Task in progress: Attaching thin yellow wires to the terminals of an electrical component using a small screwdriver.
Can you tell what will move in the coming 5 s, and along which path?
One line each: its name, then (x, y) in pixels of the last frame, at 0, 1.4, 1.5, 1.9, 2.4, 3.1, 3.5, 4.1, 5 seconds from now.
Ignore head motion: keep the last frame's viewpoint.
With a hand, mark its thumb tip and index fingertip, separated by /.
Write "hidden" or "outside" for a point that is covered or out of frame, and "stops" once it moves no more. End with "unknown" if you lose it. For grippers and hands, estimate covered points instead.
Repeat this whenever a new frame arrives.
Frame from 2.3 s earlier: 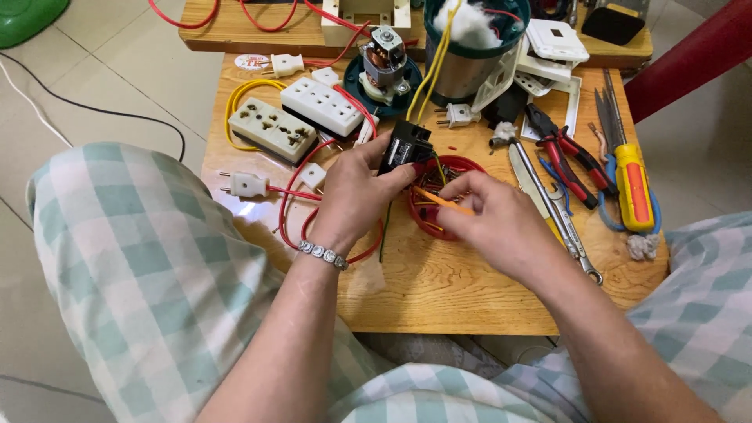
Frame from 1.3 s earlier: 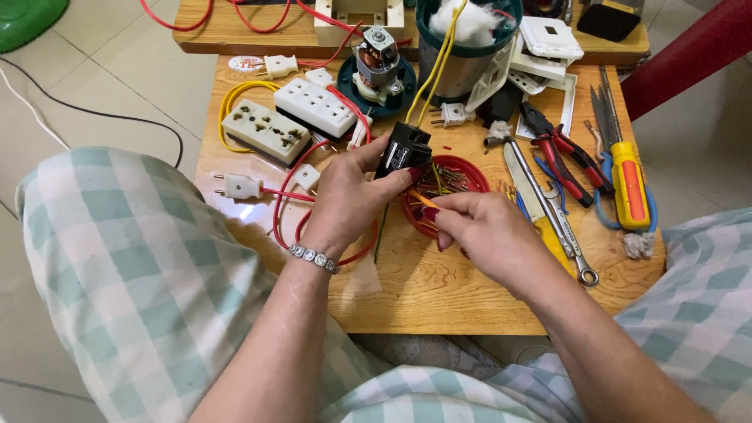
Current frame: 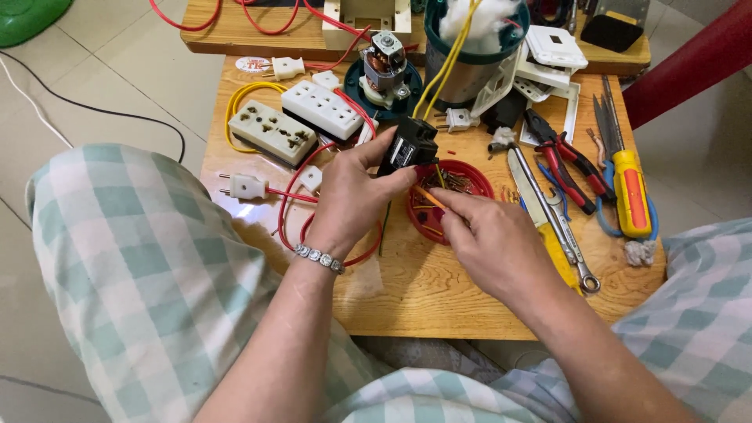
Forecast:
black electrical component with attached wires: (410, 146) (412, 156) (412, 155) (409, 155) (385, 138) (392, 131) (381, 135) (378, 148) (390, 142)
small orange screwdriver: (444, 208) (439, 214) (441, 214) (441, 218) (434, 199) (464, 193) (488, 188) (429, 194) (430, 207)
left hand: (413, 173)/(397, 126) (417, 183)/(399, 137) (417, 181)/(399, 136) (414, 182)/(396, 138) (390, 144)/(367, 129) (394, 133)/(381, 130) (382, 131)/(374, 127) (349, 120)/(383, 137) (353, 129)/(391, 142)
right hand: (455, 219)/(436, 195) (446, 216)/(430, 215) (448, 215)/(430, 214) (442, 209)/(440, 215) (442, 213)/(432, 203) (420, 204)/(420, 201) (466, 191)/(476, 170) (452, 209)/(432, 191) (438, 203)/(416, 206)

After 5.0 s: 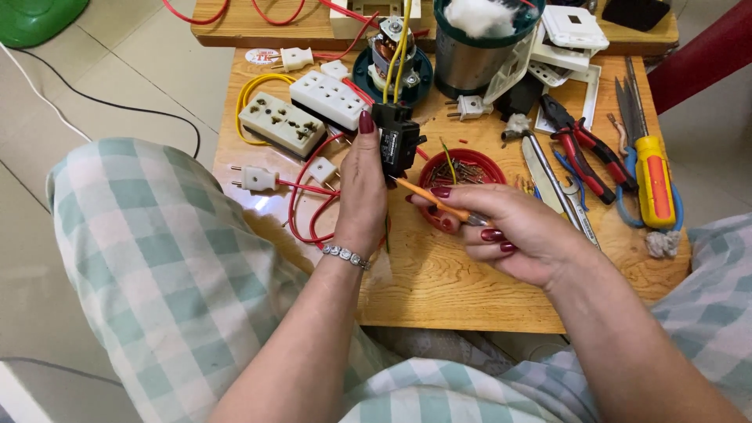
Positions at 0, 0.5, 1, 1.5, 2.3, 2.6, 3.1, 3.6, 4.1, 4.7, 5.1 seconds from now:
black electrical component with attached wires: (396, 137) (403, 142) (389, 139) (394, 140) (391, 144) (390, 143) (394, 144) (365, 124) (348, 126) (357, 121) (359, 117)
small orange screwdriver: (437, 202) (438, 209) (437, 197) (432, 197) (435, 197) (440, 196) (445, 197) (473, 190) (472, 192) (505, 168) (495, 172)
short thin yellow-green wire: (452, 172) (452, 172) (452, 172) (452, 172) (452, 172) (452, 172) (452, 172) (452, 172) (452, 172) (468, 163) (426, 161)
left hand: (359, 125)/(397, 137) (371, 133)/(399, 128) (361, 133)/(384, 124) (362, 133)/(387, 126) (360, 135)/(386, 137) (362, 133)/(386, 132) (365, 134)/(391, 129) (337, 115)/(371, 122) (314, 118)/(353, 121) (334, 118)/(358, 119) (334, 122)/(360, 120)
right hand: (445, 198)/(423, 201) (442, 201)/(422, 208) (434, 210)/(418, 187) (448, 207)/(420, 196) (452, 201)/(440, 223) (444, 214)/(433, 197) (446, 211)/(433, 196) (465, 202)/(473, 191) (460, 205)/(468, 195) (478, 179)/(475, 165) (449, 179)/(453, 174)

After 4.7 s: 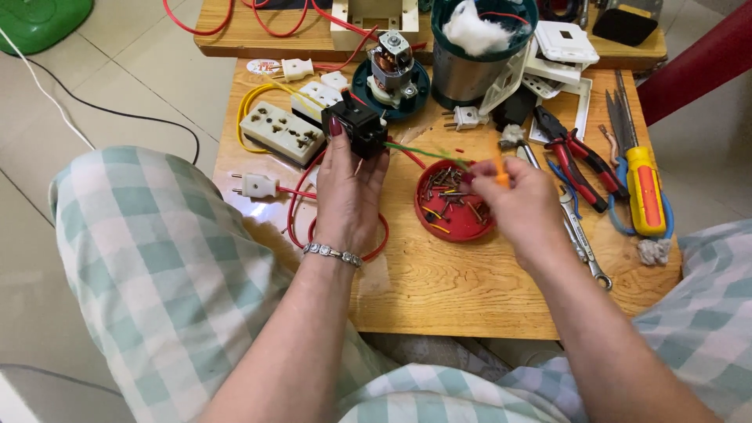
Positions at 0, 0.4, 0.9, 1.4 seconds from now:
small orange screwdriver: (501, 173) (491, 177) (491, 177) (478, 187)
short thin yellow-green wire: (463, 168) (422, 167) (420, 165) (416, 172)
left hand: (333, 123)/(357, 125) (333, 127)/(359, 125) (343, 122)/(364, 119) (343, 120)/(349, 109)
right hand: (474, 184)/(472, 170) (446, 183)/(450, 179) (436, 181)/(444, 174) (431, 193)/(433, 184)

